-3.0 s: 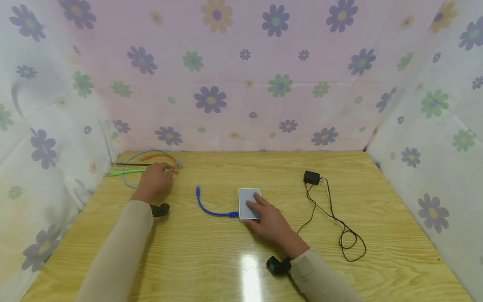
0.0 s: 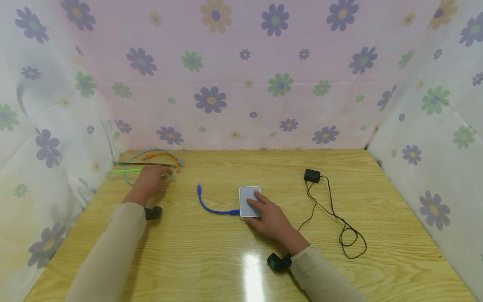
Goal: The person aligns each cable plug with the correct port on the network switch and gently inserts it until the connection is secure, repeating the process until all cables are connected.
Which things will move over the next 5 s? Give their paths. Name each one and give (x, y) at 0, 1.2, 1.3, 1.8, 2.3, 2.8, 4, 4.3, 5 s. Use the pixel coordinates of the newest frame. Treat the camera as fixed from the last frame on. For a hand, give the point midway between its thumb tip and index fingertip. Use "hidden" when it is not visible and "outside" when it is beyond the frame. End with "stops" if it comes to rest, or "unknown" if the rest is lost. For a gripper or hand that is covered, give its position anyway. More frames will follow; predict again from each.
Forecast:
green network cable: (140, 170) (168, 175) (170, 175) (178, 178) (184, 180) (192, 183) (195, 196) (195, 199) (196, 206)
left hand: (165, 175) (193, 179) (195, 179) (200, 178) (208, 181) (215, 185) (223, 195) (223, 198) (227, 205)

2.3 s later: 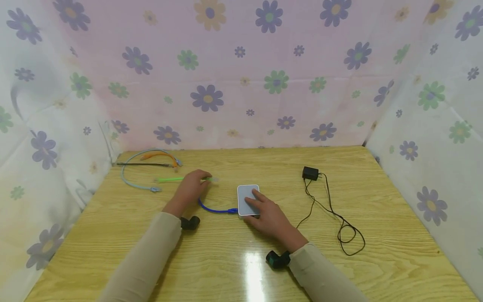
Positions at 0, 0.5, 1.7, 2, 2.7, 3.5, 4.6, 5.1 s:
green network cable: (182, 179) (189, 182) (193, 194) (192, 197) (193, 204) (194, 205) stops
left hand: (206, 180) (212, 184) (220, 193) (221, 196) (225, 202) stops

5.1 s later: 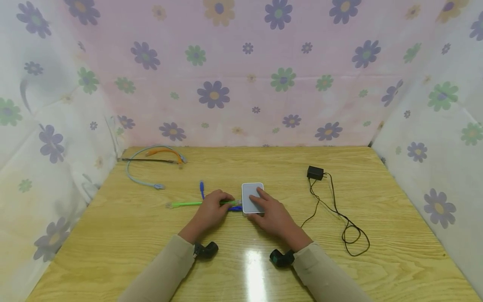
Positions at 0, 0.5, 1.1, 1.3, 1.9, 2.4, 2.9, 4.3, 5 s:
green network cable: (201, 203) (201, 203) (198, 203) (198, 204) (198, 203) (200, 202) (200, 202) (212, 204) (212, 204)
left hand: (229, 203) (229, 203) (229, 203) (229, 203) (230, 202) (230, 202) (230, 203) (222, 195) (200, 178)

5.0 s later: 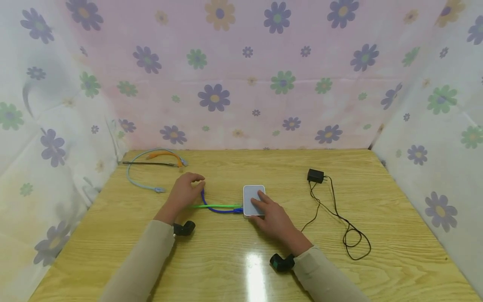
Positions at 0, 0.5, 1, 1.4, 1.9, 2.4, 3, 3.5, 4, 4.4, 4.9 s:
orange network cable: (167, 153) (167, 153) (167, 153) (167, 153) (167, 152) (166, 154) (163, 155) (163, 153) (165, 149) (177, 164) (185, 170)
left hand: (200, 181) (185, 172) (177, 168) (178, 166) (178, 168) (181, 168) (181, 168) (173, 161) (160, 141) (159, 146) (167, 152)

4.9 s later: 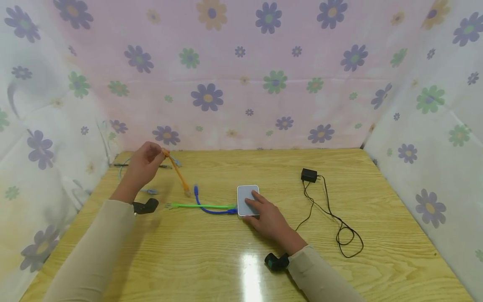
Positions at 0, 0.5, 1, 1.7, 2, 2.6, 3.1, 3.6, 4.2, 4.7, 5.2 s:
orange network cable: (177, 170) (174, 176) (184, 193) (185, 207) (185, 212) (185, 215) (222, 196) (225, 199) (227, 200) stops
left hand: (159, 153) (168, 153) (191, 169) (206, 181) (210, 184) (213, 191) (218, 196) (222, 199) (225, 200) stops

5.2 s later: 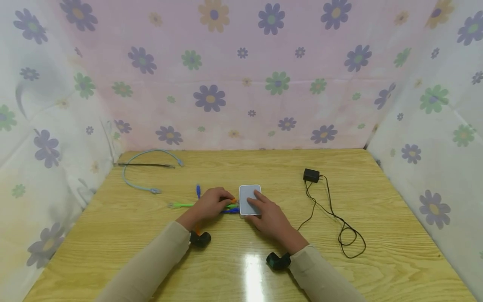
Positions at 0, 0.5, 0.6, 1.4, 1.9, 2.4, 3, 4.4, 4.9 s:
orange network cable: (232, 201) (234, 201) (233, 201) (234, 201) (234, 201) (232, 201) (211, 207) stops
left hand: (229, 200) (230, 200) (230, 200) (230, 200) (230, 201) (228, 199) (218, 190) (182, 170) (173, 166)

